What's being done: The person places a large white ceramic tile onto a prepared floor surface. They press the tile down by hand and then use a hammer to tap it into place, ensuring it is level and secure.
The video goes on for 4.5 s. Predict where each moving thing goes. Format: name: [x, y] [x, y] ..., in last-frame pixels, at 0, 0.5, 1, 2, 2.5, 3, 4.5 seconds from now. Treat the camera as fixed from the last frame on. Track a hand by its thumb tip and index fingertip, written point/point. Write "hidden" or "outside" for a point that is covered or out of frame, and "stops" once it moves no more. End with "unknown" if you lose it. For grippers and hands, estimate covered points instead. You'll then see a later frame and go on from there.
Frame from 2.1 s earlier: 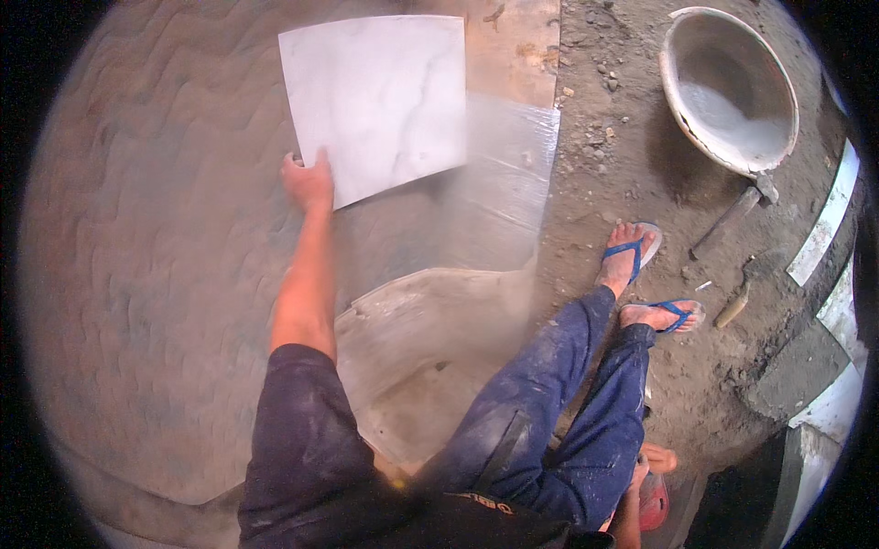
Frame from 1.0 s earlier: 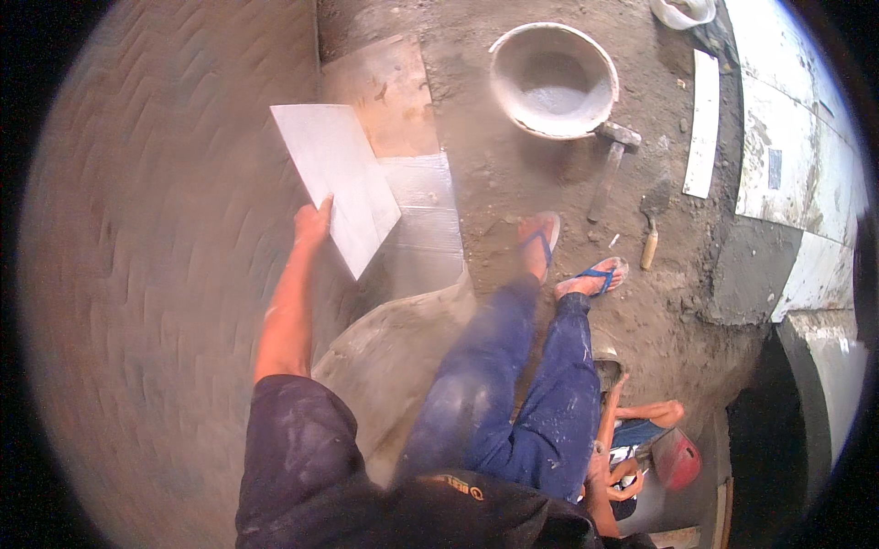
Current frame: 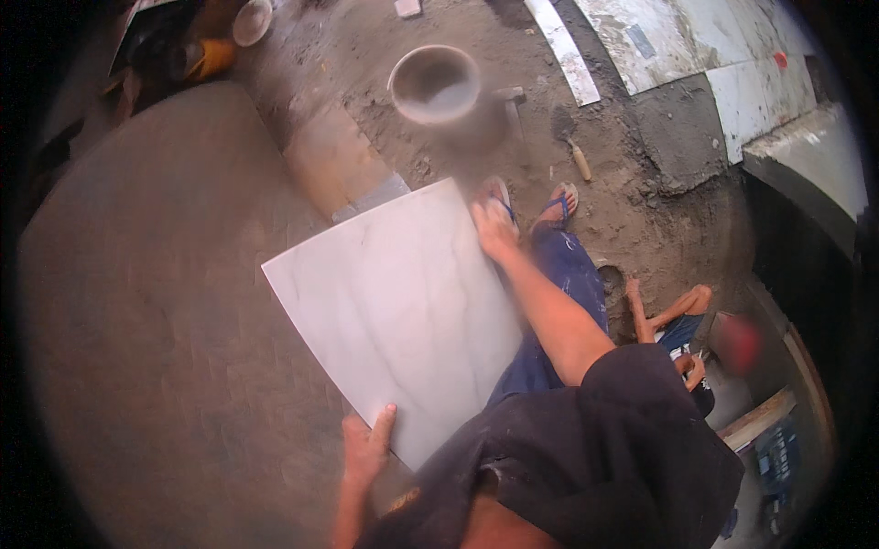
large white marble-patterned tile: [401, 313] [366, 296] [562, 369] hidden [696, 298] [680, 287] [697, 285]
left hand: [389, 409]/[388, 411] [352, 422]/[341, 403] [308, 352]/[356, 268] [579, 263]/[686, 50] [638, 162]/[624, 188] [693, 203]/[639, 204] [720, 221]/[685, 220]
right hand: [471, 208]/[487, 200] [504, 216]/[499, 230] unknown

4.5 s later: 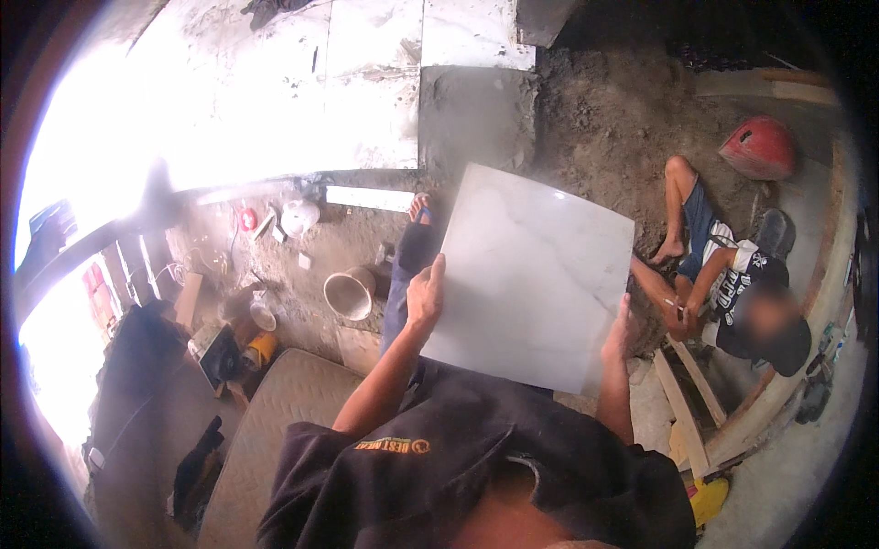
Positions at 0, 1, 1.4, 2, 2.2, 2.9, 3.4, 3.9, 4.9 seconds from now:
large white marble-patterned tile: [533, 274] [477, 124] [477, 121] [479, 121] [477, 122] [477, 124] [480, 121] [479, 120] [498, 122]
left hand: [439, 257]/[440, 275] [422, 125]/[424, 130] [421, 128]/[424, 132] [419, 124]/[422, 129] [418, 123]/[418, 127] [414, 121]/[422, 130] [418, 122]/[423, 128] [419, 122]/[423, 128] [396, 127]/[395, 125]
right hand: [628, 295]/[615, 301] [544, 126]/[545, 132] [541, 119]/[545, 124] [546, 121]/[549, 123] [547, 120]/[548, 122] [561, 118]/[547, 122] [549, 118]/[550, 120] stops

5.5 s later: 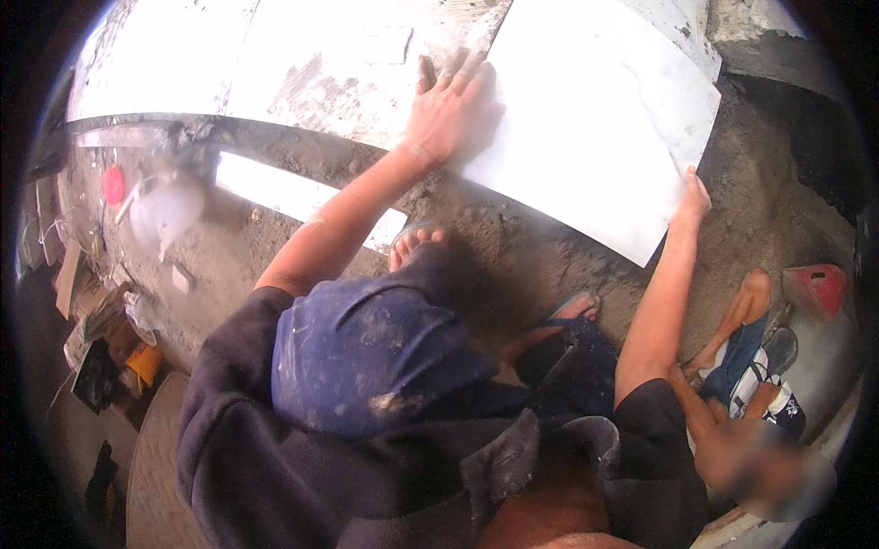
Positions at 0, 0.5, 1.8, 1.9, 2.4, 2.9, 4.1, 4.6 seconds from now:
right hand: [690, 165]/[684, 167] [684, 149]/[693, 162] outside outside [577, 30]/[611, 13] [601, 6]/[645, 5] [634, 103]/[674, 109] [632, 111]/[672, 110]

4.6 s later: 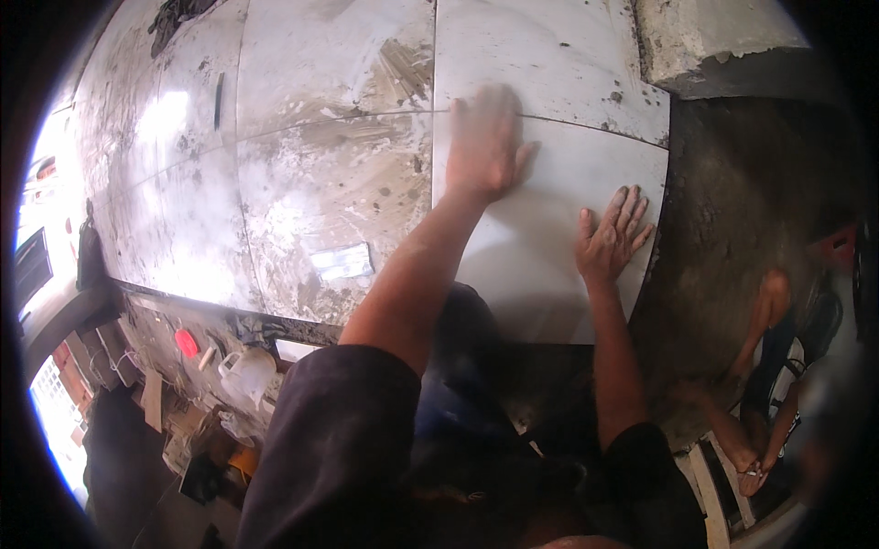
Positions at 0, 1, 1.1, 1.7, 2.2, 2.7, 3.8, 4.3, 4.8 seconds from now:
trowel with yellow wooden handle: hidden hidden hidden hidden hidden hidden [718, 128] [748, 166] [666, 170]
left hand: [536, 144]/[511, 92] [502, 118]/[486, 74] [496, 112]/[484, 68] [448, 66]/[441, 28] [479, 123]/[438, 81] [529, 135]/[493, 84] [527, 140]/[494, 92] [528, 141]/[493, 93] unknown
right hand: [586, 211]/[626, 190] [698, 364]/[714, 343] [696, 411]/[705, 397] [498, 423]/[510, 427] [557, 348]/[565, 350] [581, 361]/[589, 360] [695, 154]/[700, 157] [722, 174]/[698, 158] [672, 226]/[683, 206]

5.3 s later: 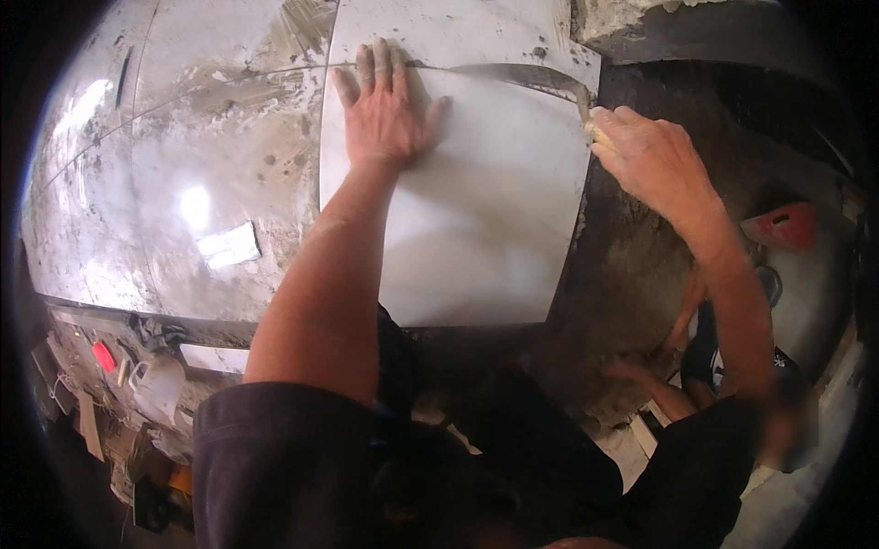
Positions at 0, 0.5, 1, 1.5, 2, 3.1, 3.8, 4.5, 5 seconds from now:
trowel with yellow wooden handle: [570, 96] [721, 221] [573, 364] [538, 385] hidden [542, 393] stops
hammer with wooden handle: hidden hidden hidden [290, 454] [290, 454] hidden [263, 416] [478, 418] [536, 405]
left hand: [443, 97]/[392, 46] [443, 98]/[396, 46] [403, 107]/[372, 51] [279, 392]/[254, 383] [296, 425]/[295, 426] [317, 413]/[314, 422] [291, 428]/[282, 433] [422, 352]/[404, 287] [315, 303]/[309, 261]
right hand: [602, 146]/[603, 115] [711, 240]/[721, 228] [594, 308]/[590, 311] [589, 314]/[589, 314] [612, 303]/[618, 302] [587, 312]/[597, 301] [591, 307]/[598, 280] [498, 420]/[522, 368] [560, 434]/[569, 414]

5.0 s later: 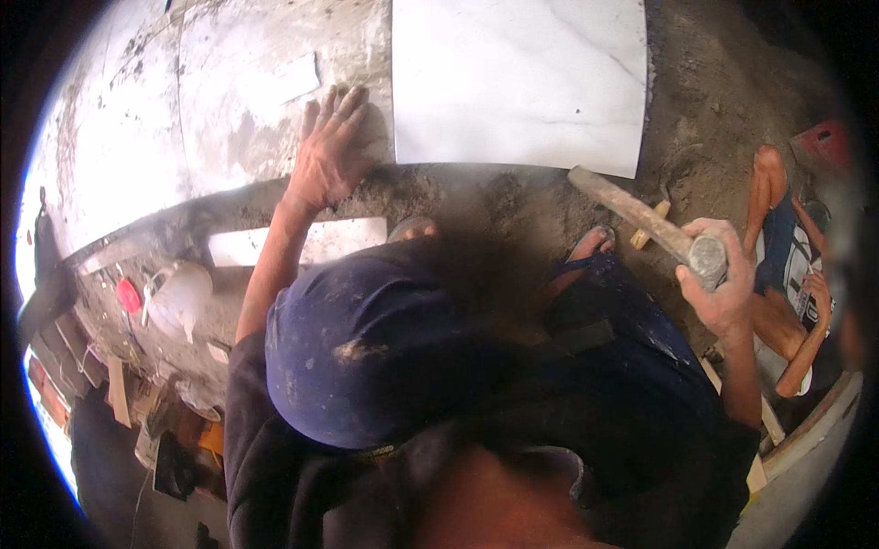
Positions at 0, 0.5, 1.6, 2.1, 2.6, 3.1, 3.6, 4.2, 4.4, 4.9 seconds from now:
hammer with wooden handle: [657, 226] [628, 185] outside outside outside outside outside outside outside outside
left hand: [373, 154]/[370, 98] [397, 158]/[396, 127] [393, 169]/[393, 135] [395, 164]/[393, 128] [384, 169]/[386, 170] [396, 169]/[403, 173] [395, 166]/[400, 170] [399, 161]/[402, 169] [402, 162]/[407, 171] [399, 160]/[404, 164]
right hand: [686, 274]/[696, 234] [653, 211]/[655, 167] outside outside outside outside unknown

